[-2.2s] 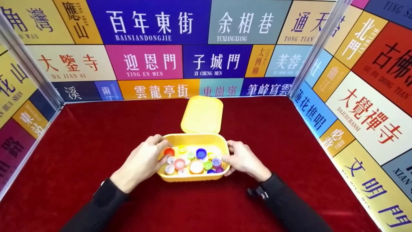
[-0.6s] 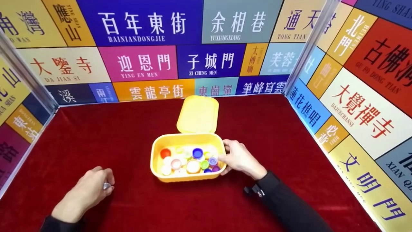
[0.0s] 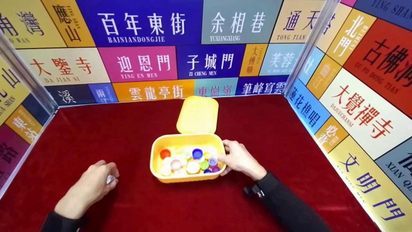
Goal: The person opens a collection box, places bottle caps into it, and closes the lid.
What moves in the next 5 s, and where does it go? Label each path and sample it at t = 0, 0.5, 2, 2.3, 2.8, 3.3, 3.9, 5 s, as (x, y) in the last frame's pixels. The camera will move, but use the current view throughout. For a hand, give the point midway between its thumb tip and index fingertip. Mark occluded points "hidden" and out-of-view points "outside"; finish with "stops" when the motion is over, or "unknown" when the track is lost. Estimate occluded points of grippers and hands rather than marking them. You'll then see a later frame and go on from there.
small white bottle cap: (111, 179) (133, 158) hidden hidden hidden hidden hidden hidden
left hand: (120, 177) (145, 153) (183, 149) (183, 149) (181, 146) (168, 139) (160, 154) (164, 154)
right hand: (218, 150) (219, 150) (219, 151) (219, 151) (220, 150) (222, 143) (221, 147) (225, 142)

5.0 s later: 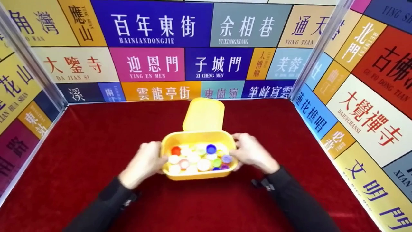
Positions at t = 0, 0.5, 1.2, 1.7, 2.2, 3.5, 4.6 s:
yellow plastic lid: (204, 116) (204, 116) (204, 116) (204, 116) (204, 116) (203, 116) (219, 102)
right hand: (231, 144) (228, 145) (225, 146) (227, 146) (229, 123) (223, 120) (232, 106)

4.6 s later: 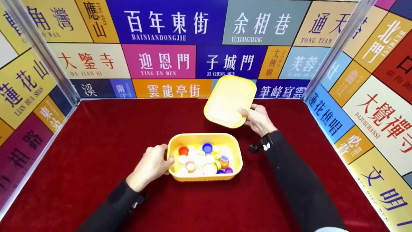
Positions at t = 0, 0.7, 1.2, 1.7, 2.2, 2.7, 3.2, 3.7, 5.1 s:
yellow plastic lid: (230, 101) (226, 107) (222, 115) (213, 104) (220, 117) (220, 127) (218, 126) (209, 140) (205, 155)
left hand: (177, 151) (193, 129) (200, 129) (190, 125) (187, 130) (189, 132) (180, 119) (181, 133) (177, 149)
right hand: (243, 105) (240, 115) (234, 125) (249, 113) (261, 107) (254, 119) (253, 118) (242, 133) (239, 152)

